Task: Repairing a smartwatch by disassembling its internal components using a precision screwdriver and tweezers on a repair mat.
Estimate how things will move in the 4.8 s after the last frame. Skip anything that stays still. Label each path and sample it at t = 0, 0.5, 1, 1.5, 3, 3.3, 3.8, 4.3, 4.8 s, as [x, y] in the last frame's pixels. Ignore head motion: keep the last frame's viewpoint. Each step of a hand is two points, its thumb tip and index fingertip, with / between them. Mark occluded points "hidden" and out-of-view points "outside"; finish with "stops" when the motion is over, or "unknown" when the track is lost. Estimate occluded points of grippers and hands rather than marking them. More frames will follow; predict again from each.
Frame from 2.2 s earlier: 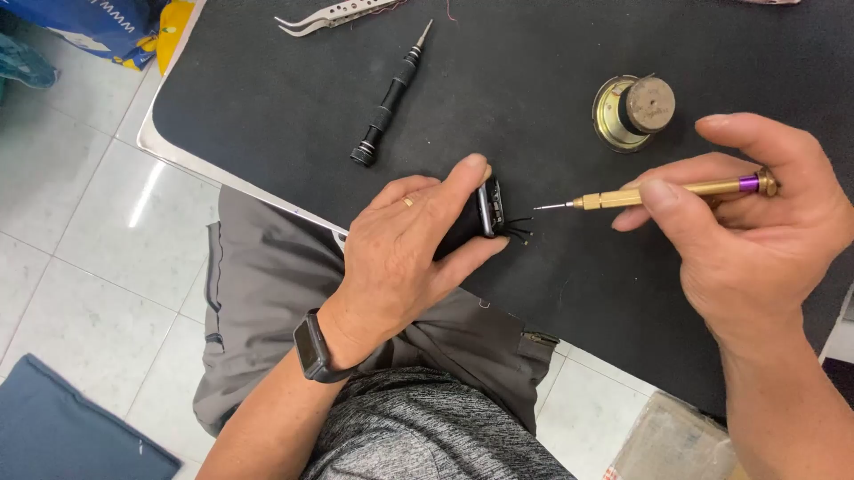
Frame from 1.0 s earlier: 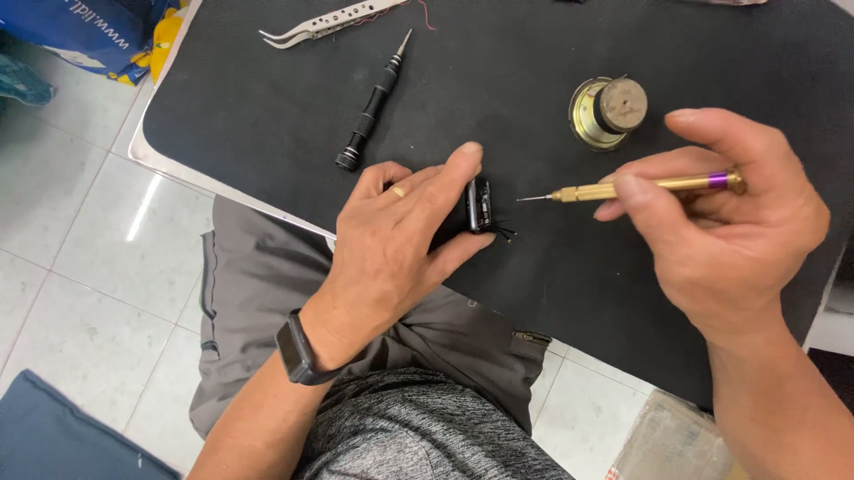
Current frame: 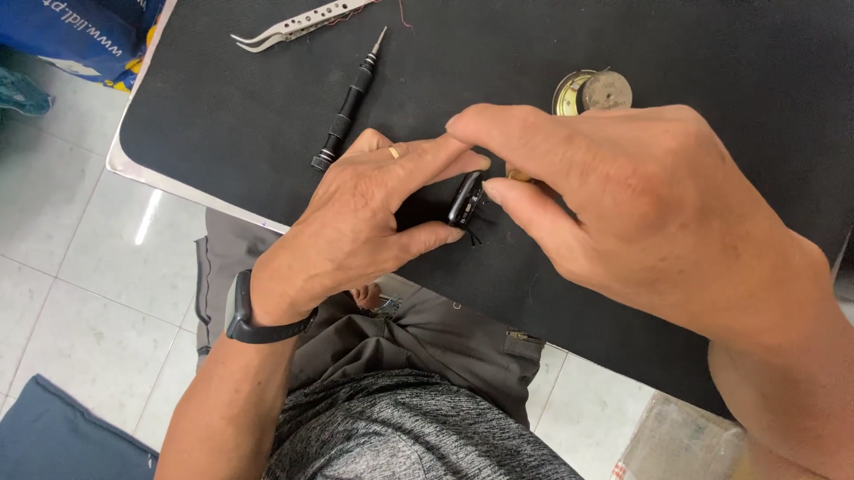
gold precision screwdriver with purple band: [518, 173] [503, 171] hidden hidden hidden hidden hidden hidden [497, 171]
left hand: [455, 231]/[474, 128] [457, 228]/[477, 138] [458, 228]/[479, 134] [459, 226]/[476, 136] [459, 228]/[482, 135] [460, 229]/[481, 143] [460, 224]/[481, 146] [459, 224]/[469, 156] [457, 226]/[479, 128]
right hand: [508, 170]/[468, 138] [498, 165]/[456, 138] [498, 161]/[458, 132] [497, 162]/[458, 131] [492, 158]/[482, 149] [492, 175]/[453, 154] [485, 173]/[465, 144] [476, 161]/[459, 158] [468, 169]/[479, 140]

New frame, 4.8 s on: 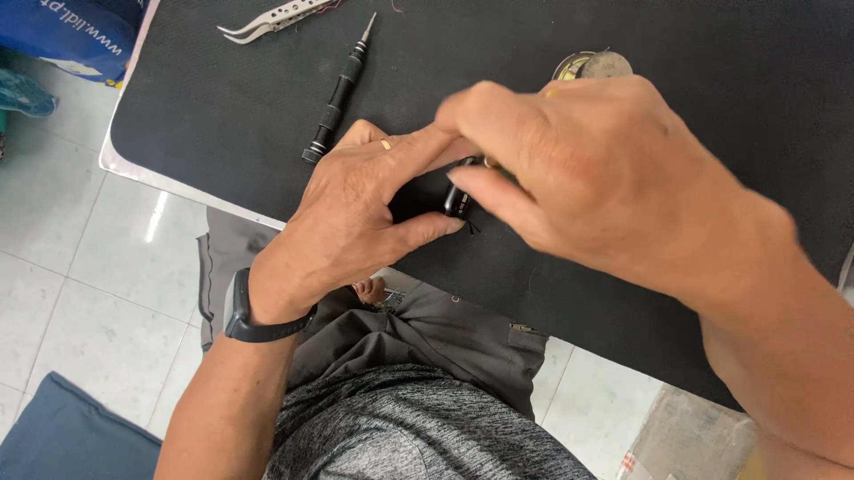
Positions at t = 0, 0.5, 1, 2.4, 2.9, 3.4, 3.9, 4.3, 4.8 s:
gold precision screwdriver with purple band: [491, 163] [494, 167] hidden [649, 105] [645, 99] [656, 95] [637, 130] [632, 145] [625, 160]
opened black smartwatch body with flex cables: [459, 195] [460, 191] [454, 203] [469, 191] [462, 190] [445, 200] [446, 206] stops
left hand: [453, 221]/[472, 118] [459, 223]/[467, 126] [454, 220]/[467, 147] [463, 225]/[474, 121] [460, 217]/[473, 159] [431, 229]/[435, 186] [433, 227]/[425, 161] stops
right hand: [461, 161]/[471, 131] [485, 171]/[452, 138] [465, 161]/[464, 149] [640, 67]/[680, 7] [652, 68]/[674, 11] [656, 63]/[710, 4] [646, 104]/[707, 30] [638, 119]/[697, 51] [621, 133]/[678, 73]

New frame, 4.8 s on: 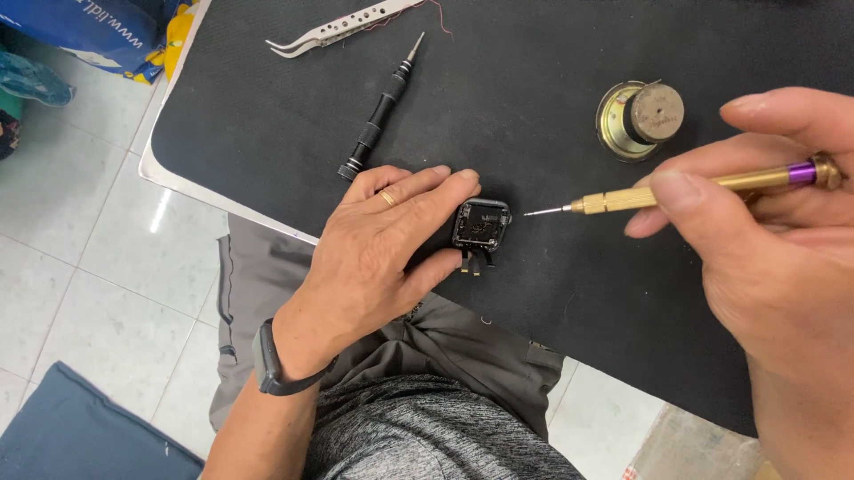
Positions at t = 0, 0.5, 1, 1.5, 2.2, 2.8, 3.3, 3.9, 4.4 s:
gold precision screwdriver with purple band: [674, 192] [658, 214] [664, 219] [673, 221] [679, 221] [703, 210] [716, 203] [693, 193] [686, 196]
opened black smartwatch body with flex cables: [482, 225] [481, 226] [480, 224] [482, 224] [483, 227] [481, 226] [492, 249] [477, 252] [452, 251]
left hand: [463, 243]/[467, 182] [463, 242]/[467, 183] [460, 243]/[463, 175] [463, 246]/[467, 181] [460, 242]/[471, 191] [468, 263]/[477, 208] [474, 251]/[483, 253] [441, 260]/[462, 243] [429, 258]/[431, 250]
right hand: [671, 164]/[738, 109] [635, 196]/[709, 151] [645, 196]/[721, 156] [648, 199]/[730, 158] [664, 202]/[743, 155] [703, 197]/[795, 147] [710, 180]/[801, 139] [722, 167]/[800, 114] [723, 170]/[681, 189]

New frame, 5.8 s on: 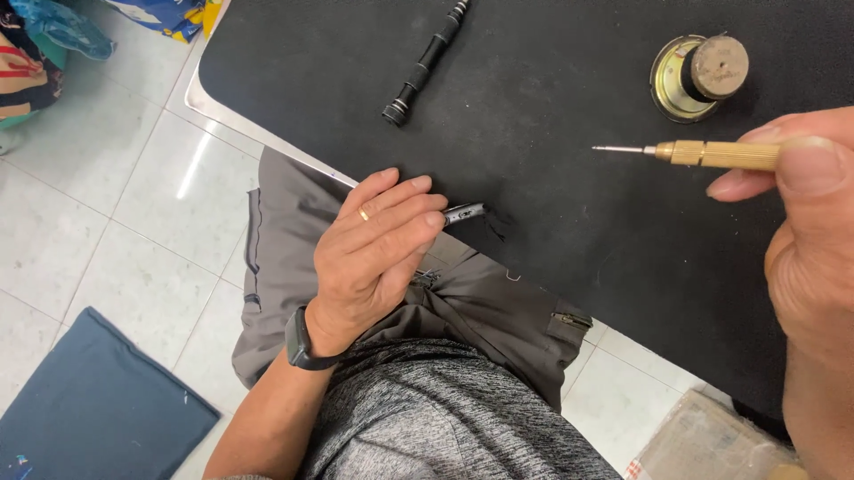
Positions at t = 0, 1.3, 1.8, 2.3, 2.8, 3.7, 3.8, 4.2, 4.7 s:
gold precision screwdriver with purple band: [747, 156] [758, 154] [772, 141] [755, 140] [756, 151] [751, 159] [750, 159] [746, 156] [748, 148]
opened black smartwatch body with flex cables: [462, 215] [483, 205] [512, 153] [487, 153] [495, 153] [490, 162] [491, 170] [486, 170] [479, 166]
left hand: [430, 231]/[439, 220] [463, 215]/[471, 192] [501, 159]/[504, 147] [450, 168]/[462, 148] [454, 148]/[471, 135] [445, 172]/[460, 156] [449, 179]/[460, 165] [446, 180]/[456, 167] [431, 174]/[447, 164]
right hand: [814, 144]/[758, 144] [783, 123]/[743, 167] [793, 114]/outside [787, 116]/[750, 141] [797, 129]/[742, 143] [793, 140]/[742, 147] [792, 144]/[743, 146] [784, 139]/[736, 146] [785, 128]/[734, 141]

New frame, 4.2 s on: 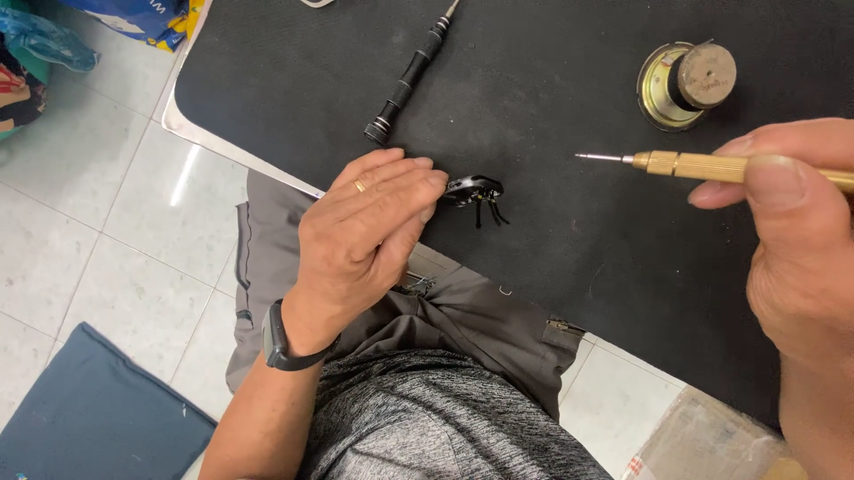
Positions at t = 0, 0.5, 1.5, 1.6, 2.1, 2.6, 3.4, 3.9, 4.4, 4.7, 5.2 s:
gold precision screwdriver with purple band: [734, 169] [736, 161] [732, 155] [734, 153] [732, 149] [726, 150] [723, 158] [722, 155] [726, 156] stops
opened black smartwatch body with flex cables: [472, 188] [465, 184] [473, 177] [473, 178] [473, 181] [469, 175] [477, 171] [480, 171] [478, 178] [476, 184] [476, 185]
left hand: [432, 199]/[442, 185] [417, 193]/[432, 182] [499, 202]/[436, 139] [501, 207]/[430, 139] [502, 206]/[437, 148] [497, 202]/[426, 140] [508, 193]/[436, 131] [521, 187]/[444, 125] [504, 202]/[441, 142] [494, 209]/[443, 153] [488, 207]/[443, 155]
right hand: [772, 153]/[724, 158] [772, 142]/[722, 153] [770, 129]/[718, 179] [771, 129]/[720, 163] [765, 124]/[718, 147] [769, 125]/[709, 173] [752, 133]/[815, 96] [753, 128]/[808, 92] [756, 129]/[809, 94] [756, 130]/[830, 86] [754, 137]/[833, 92]

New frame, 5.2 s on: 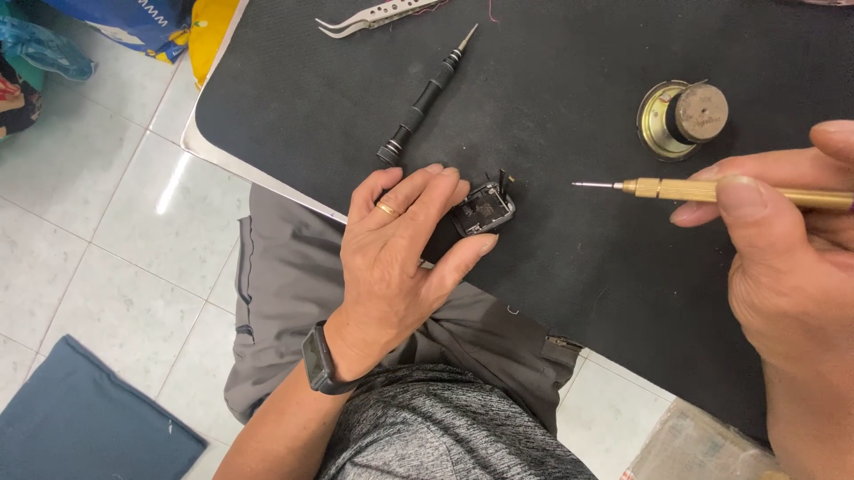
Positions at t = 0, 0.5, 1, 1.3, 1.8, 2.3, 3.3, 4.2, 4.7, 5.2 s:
gold precision screwdriver with purple band: [717, 192] [721, 195] [736, 163] [734, 162] [744, 132] [753, 117] [734, 187] [580, 224] stops
left hand: [492, 230]/[450, 180] [492, 233]/[455, 185] [491, 233]/[461, 197] [492, 235]/[466, 198] [491, 238]/[465, 204] [486, 235]/[463, 205] [519, 233]/[468, 199] [525, 230]/[457, 173] stops
right hand: [740, 171]/[808, 135] [737, 172]/[806, 131] [762, 132]/[807, 82] [765, 135]/[814, 79] [783, 102]/[777, 61] [808, 85]/[773, 60] [753, 170]/[846, 120] [570, 221]/[580, 227] [570, 214]/[585, 223] [568, 212]/[583, 212]

